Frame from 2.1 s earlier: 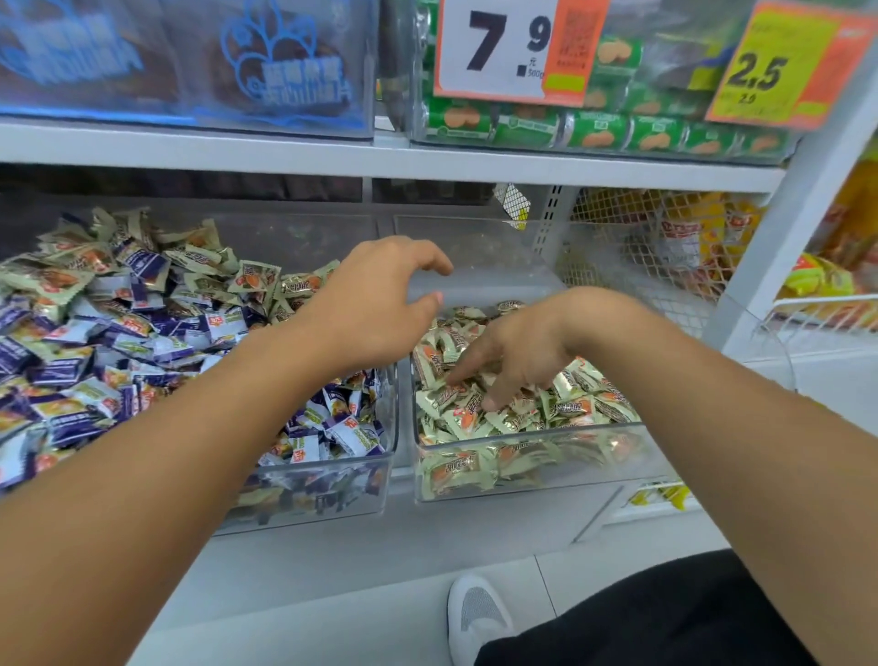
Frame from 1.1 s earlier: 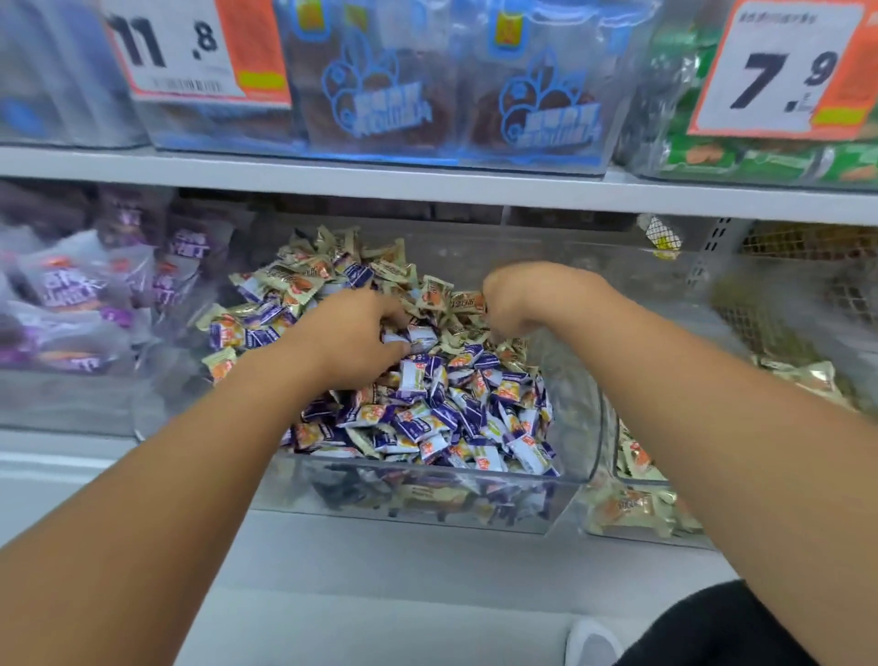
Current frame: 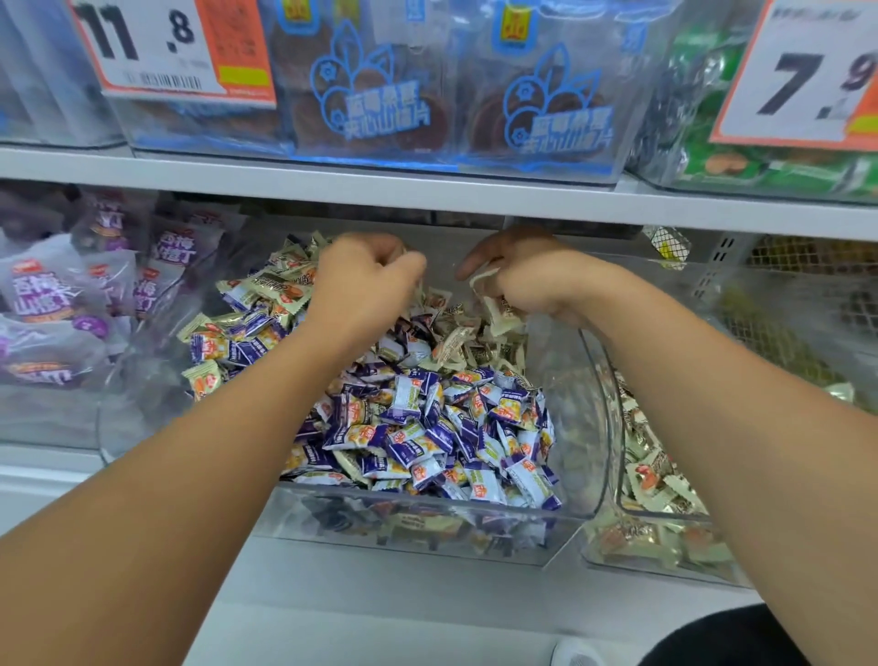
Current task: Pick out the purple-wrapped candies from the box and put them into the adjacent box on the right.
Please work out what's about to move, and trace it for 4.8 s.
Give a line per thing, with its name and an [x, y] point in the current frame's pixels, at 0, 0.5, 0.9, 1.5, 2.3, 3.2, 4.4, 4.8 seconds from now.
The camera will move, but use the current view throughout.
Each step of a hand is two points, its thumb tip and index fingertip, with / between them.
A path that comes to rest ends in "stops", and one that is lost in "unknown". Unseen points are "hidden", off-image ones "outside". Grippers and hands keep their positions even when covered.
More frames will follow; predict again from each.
handful of pale green wrapped candies: [494, 302] [482, 302] [458, 318] [463, 320] [505, 309] [696, 366] hidden hidden
handful of pale green wrapped candies: hidden [445, 330] [397, 297] [427, 319] [452, 341] [678, 312] hidden hidden
left hand: [411, 265]/[393, 290] [452, 334]/[419, 345] [392, 305]/[405, 289] [434, 327]/[434, 319] [467, 320]/[454, 333] [735, 319]/[740, 297] [419, 358]/[428, 348] [418, 356]/[423, 351]
right hand: [481, 285]/[458, 279] [479, 311]/[477, 307] [433, 345]/[440, 337] [446, 354]/[454, 339] [508, 315]/[511, 322] [711, 344]/[705, 343] [436, 294]/[472, 300] [427, 288]/[462, 315]

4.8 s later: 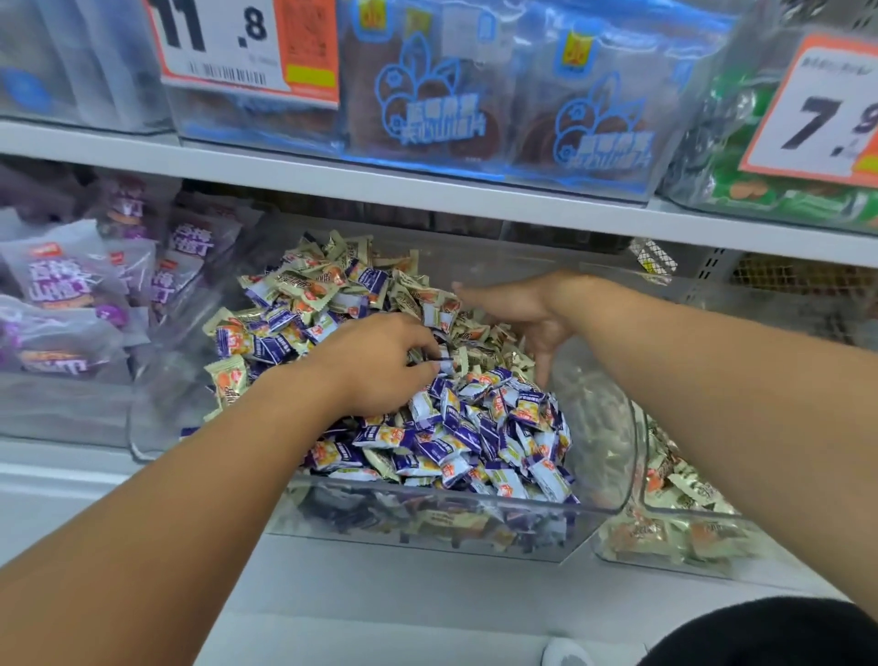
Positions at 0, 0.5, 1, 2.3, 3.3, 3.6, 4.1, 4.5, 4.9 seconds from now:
handful of pale green wrapped candies: hidden hidden hidden [434, 328] [432, 323] [440, 319] [419, 335] [415, 295] [608, 302]
handful of pale green wrapped candies: hidden hidden hidden [505, 366] [518, 333] [528, 341] [512, 325] [500, 312] [697, 367]
left hand: [439, 358]/[441, 353] [454, 362]/[431, 320] [442, 344]/[436, 312] [445, 321]/[437, 351] [475, 328]/[451, 335] [517, 389]/[444, 370] [459, 356]/[429, 340] [460, 296]/[448, 290] [676, 311]/[662, 297]
right hand: [444, 292]/[470, 320] [430, 281]/[453, 335] [443, 280]/[448, 320] [498, 370]/[485, 349] [509, 350]/[552, 353] [534, 351]/[559, 341] [539, 378]/[552, 377] [516, 334]/[519, 332] [672, 366]/[638, 368]

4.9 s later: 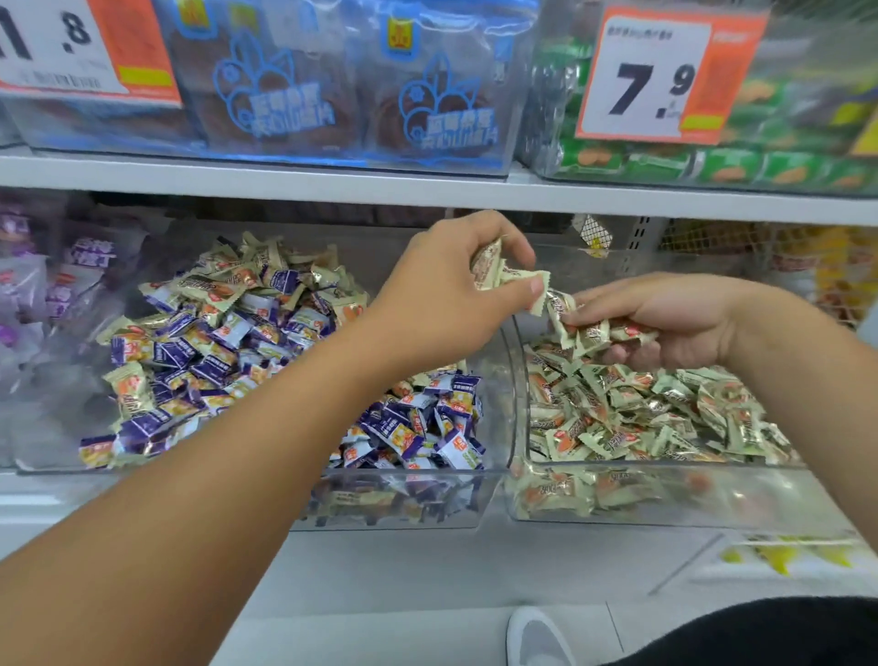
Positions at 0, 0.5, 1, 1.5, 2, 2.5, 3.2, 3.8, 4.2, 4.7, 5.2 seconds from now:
handful of pale green wrapped candies: [505, 276] [590, 371] hidden hidden hidden hidden hidden hidden hidden hidden hidden
handful of pale green wrapped candies: hidden hidden hidden [320, 291] [305, 287] [350, 333] [318, 313] [333, 337] [348, 306] [386, 337] [400, 289]
handful of pale green wrapped candies: hidden hidden hidden [410, 357] [443, 319] [411, 334] [411, 312] [397, 337] [421, 342] [434, 373] [520, 294]
left hand: [542, 277]/[530, 265] [634, 330]/[634, 255] [365, 360]/[373, 332] [343, 306]/[329, 267] [324, 280]/[337, 295] [370, 348]/[346, 350] [305, 293]/[329, 288] [347, 343]/[328, 329] [338, 316]/[357, 308] [388, 346]/[407, 322] [420, 291]/[425, 294]
right hand: [564, 331]/[545, 337] [633, 342]/[626, 350] [417, 343]/[419, 331] [407, 363]/[430, 353] [403, 264]/[399, 264] [401, 373]/[428, 362] [390, 348]/[414, 333] [392, 362]/[418, 354] [427, 343]/[448, 338] [443, 371]/[440, 365] [510, 324]/[509, 330]

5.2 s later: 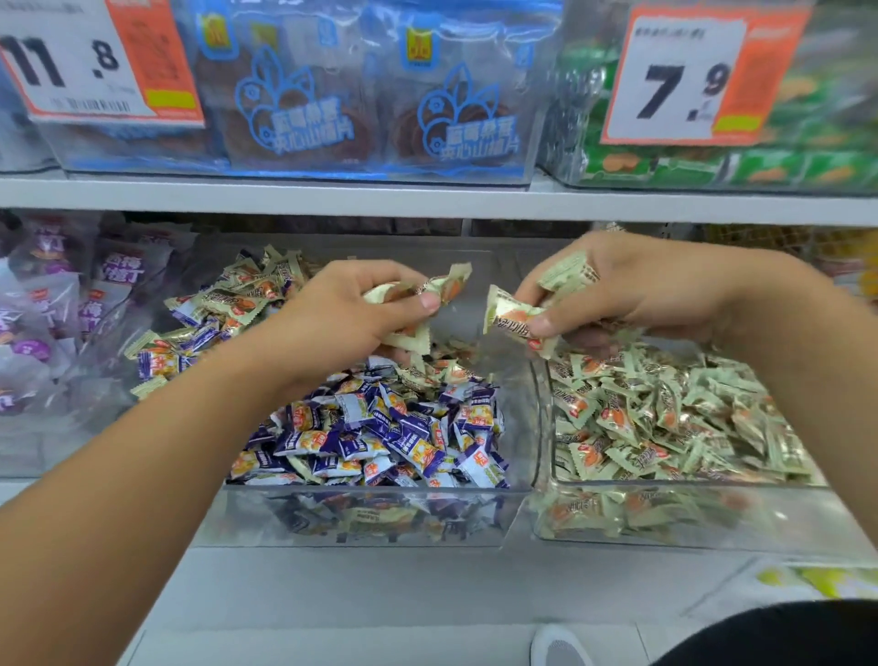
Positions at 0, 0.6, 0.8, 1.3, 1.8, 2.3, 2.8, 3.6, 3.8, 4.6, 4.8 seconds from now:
handful of pale green wrapped candies: [417, 299] [619, 339] hidden hidden hidden hidden hidden hidden hidden hidden hidden
handful of pale green wrapped candies: hidden hidden hidden hidden [382, 308] [344, 314] [367, 326] [402, 343] [392, 336] [375, 347] [380, 343]
handful of pale green wrapped candies: hidden hidden hidden hidden hidden [418, 363] [450, 307] [449, 364] [439, 342] [431, 322] [429, 317]
left hand: [438, 302]/[443, 305] [647, 364]/[651, 288] [605, 316]/[597, 286] [392, 370]/[406, 364] [402, 329]/[375, 329] [362, 324]/[363, 293] [436, 375]/[439, 351] [408, 324]/[398, 330] [393, 315]/[387, 323] [403, 363]/[396, 363] [408, 380]/[404, 371]
right hand: [531, 336]/[531, 342] [672, 266]/[654, 314] [621, 294]/[623, 321] [464, 356]/[472, 362] [391, 299]/[390, 303] [428, 373]/[453, 368] [444, 344]/[465, 329] [467, 392]/[463, 375] [453, 365]/[443, 364] [429, 382]/[445, 372] [407, 339]/[422, 340]

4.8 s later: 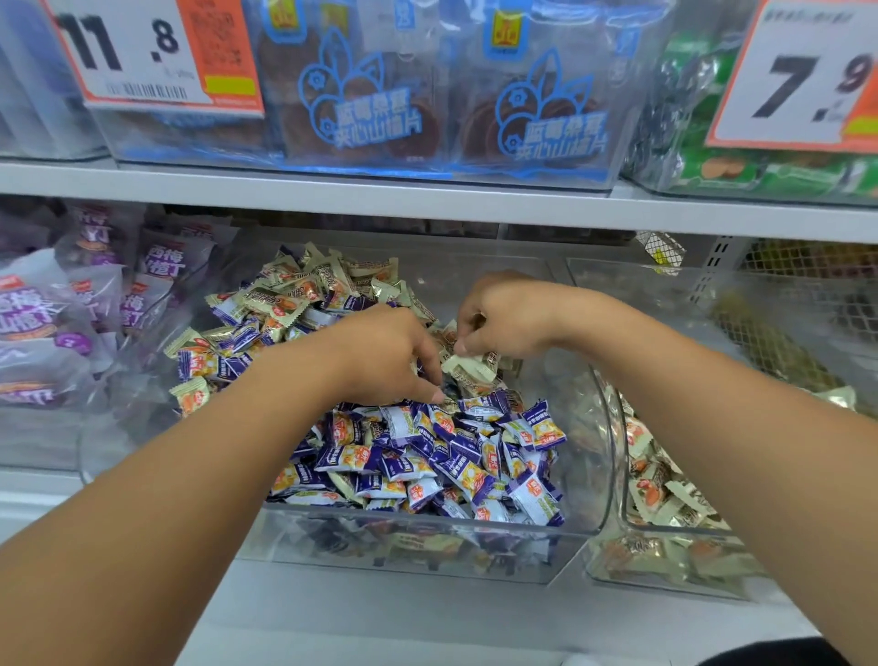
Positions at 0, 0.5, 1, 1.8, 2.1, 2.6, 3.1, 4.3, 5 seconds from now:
handful of pale green wrapped candies: [418, 351] [434, 340] [398, 316] [561, 294] [677, 316] [659, 416] hidden hidden hidden
handful of pale green wrapped candies: [473, 327] [473, 320] [536, 324] [664, 331] [746, 373] [733, 374] hidden hidden hidden
left hand: [451, 394]/[445, 384] [461, 330]/[447, 345] [416, 296]/[395, 292] [600, 275]/[579, 308] [736, 306]/[673, 327] [718, 311]/[736, 290] [593, 319]/[601, 312] [386, 355]/[367, 307] [410, 366]/[415, 329]
right hand: [449, 350]/[465, 351] [430, 306]/[451, 314] [446, 408]/[453, 401] [648, 305]/[652, 341] [721, 353]/[706, 368] [724, 335]/[703, 333] [743, 406]/[736, 400] [397, 290]/[418, 340] [392, 307]/[408, 342]

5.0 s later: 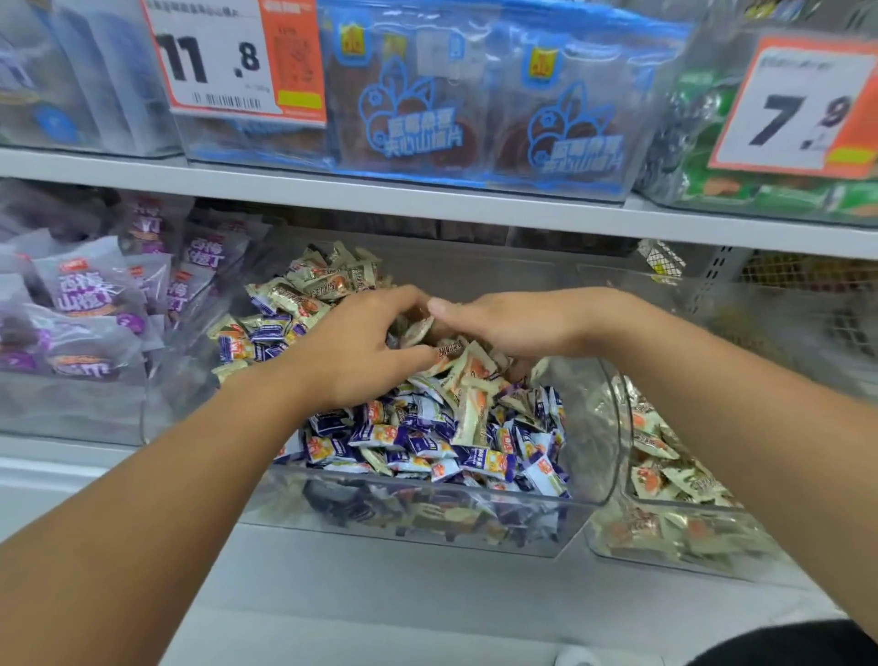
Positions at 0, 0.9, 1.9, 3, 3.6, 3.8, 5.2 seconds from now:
handful of pale green wrapped candies: [416, 331] [403, 315] [442, 338] [410, 301] [423, 333] [430, 324] [739, 391]
handful of pale green wrapped candies: [472, 409] [479, 417] [502, 349] [503, 367] [486, 347] [483, 308] [802, 355]
left hand: [437, 354]/[439, 322] [423, 319]/[412, 317] [448, 348]/[435, 363] [435, 299]/[444, 309] [445, 323]/[444, 346] [458, 318]/[437, 323] [755, 397]/[753, 323]
right hand: [423, 299]/[430, 335] [481, 436]/[475, 407] [458, 407]/[511, 380] [519, 402]/[503, 369] [483, 368]/[513, 353] [463, 342]/[478, 328] [765, 312]/[729, 359]

